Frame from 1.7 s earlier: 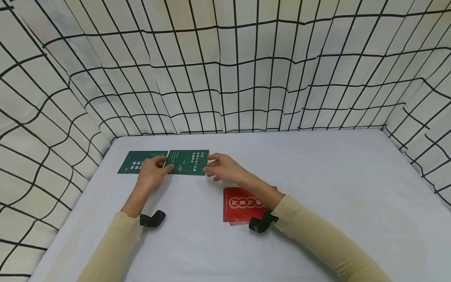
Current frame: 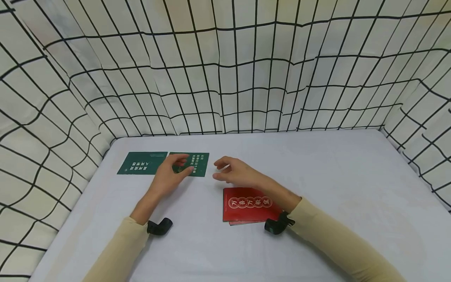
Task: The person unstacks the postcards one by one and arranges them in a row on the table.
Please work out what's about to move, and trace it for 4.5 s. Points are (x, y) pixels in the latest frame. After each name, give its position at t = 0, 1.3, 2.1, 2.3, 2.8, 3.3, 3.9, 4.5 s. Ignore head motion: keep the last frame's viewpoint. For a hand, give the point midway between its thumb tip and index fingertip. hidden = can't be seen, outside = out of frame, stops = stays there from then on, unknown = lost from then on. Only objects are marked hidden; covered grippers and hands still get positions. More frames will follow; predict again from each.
left hand: (182, 162) (211, 183) (218, 191) (219, 193) (222, 198) (224, 202) stops
right hand: (205, 171) (224, 180) (237, 190) (240, 194) (241, 204) stops

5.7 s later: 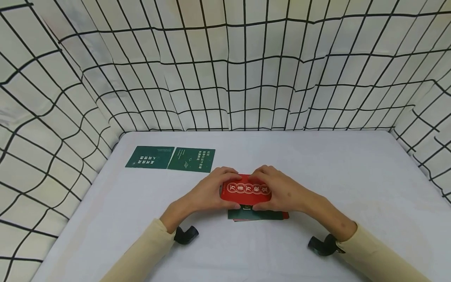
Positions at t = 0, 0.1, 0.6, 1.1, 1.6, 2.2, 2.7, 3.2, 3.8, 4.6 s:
red postcard with white characters in circles: (249, 190) (250, 189) (248, 186) (247, 187) (248, 186) (247, 181) (245, 175) (242, 169) (239, 163) (237, 163)
left hand: (232, 192) (232, 191) (231, 189) (229, 190) (229, 189) (229, 184) (226, 178) (224, 171) (222, 165) (220, 164)
right hand: (242, 194) (242, 194) (245, 193) (243, 194) (244, 192) (243, 188) (241, 181) (238, 174) (236, 170) (234, 168)

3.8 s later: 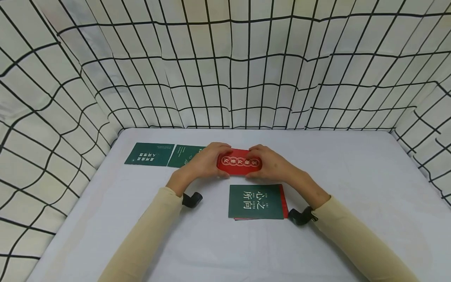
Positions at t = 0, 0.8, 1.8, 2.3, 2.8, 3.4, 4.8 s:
left hand: (223, 163) (221, 162) (221, 163) (221, 163) (224, 163) (231, 171) (237, 193)

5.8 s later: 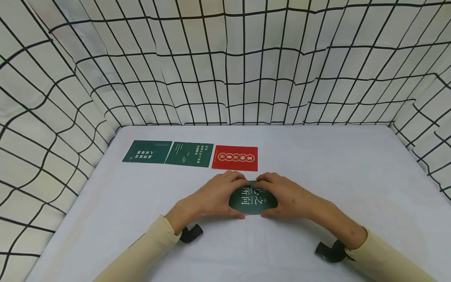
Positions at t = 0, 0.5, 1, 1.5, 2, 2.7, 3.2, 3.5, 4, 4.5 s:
green postcard with four large white characters: (253, 197) (253, 196) (253, 194) (253, 190) (254, 187) (255, 183) (255, 180) (256, 178) (257, 176) (257, 173)
left hand: (239, 200) (239, 198) (239, 197) (239, 194) (239, 192) (241, 189) (241, 185) (241, 183) (242, 181) (243, 178)
right hand: (247, 201) (248, 201) (247, 198) (247, 197) (250, 193) (251, 190) (251, 187) (252, 185) (253, 182) (254, 180)

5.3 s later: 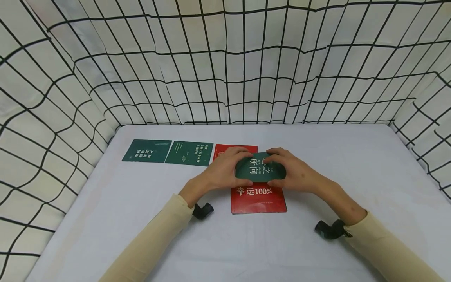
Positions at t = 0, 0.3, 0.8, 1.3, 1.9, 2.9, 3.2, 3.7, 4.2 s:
green postcard with four large white characters: (261, 167) (264, 164) (267, 160) (268, 159) (272, 159) (276, 158) (276, 158) (278, 158) (281, 159)
left hand: (243, 170) (241, 167) (243, 163) (244, 162) (246, 162) (251, 160) (251, 159) (252, 159) (256, 158)
right hand: (257, 173) (259, 171) (263, 167) (264, 166) (268, 166) (271, 165) (272, 165) (273, 164) (277, 164)

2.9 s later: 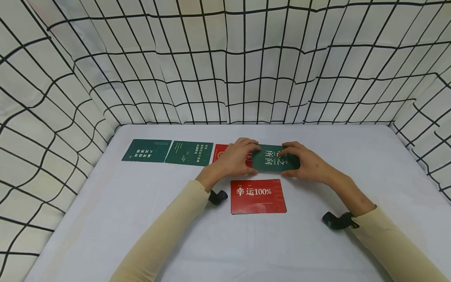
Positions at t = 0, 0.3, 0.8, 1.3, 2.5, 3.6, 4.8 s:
left hand: (250, 160) (251, 159) (252, 159) (256, 159) (256, 160) (251, 168) (244, 186)
right hand: (271, 165) (272, 165) (273, 165) (277, 164) (277, 164) (275, 164) (263, 185)

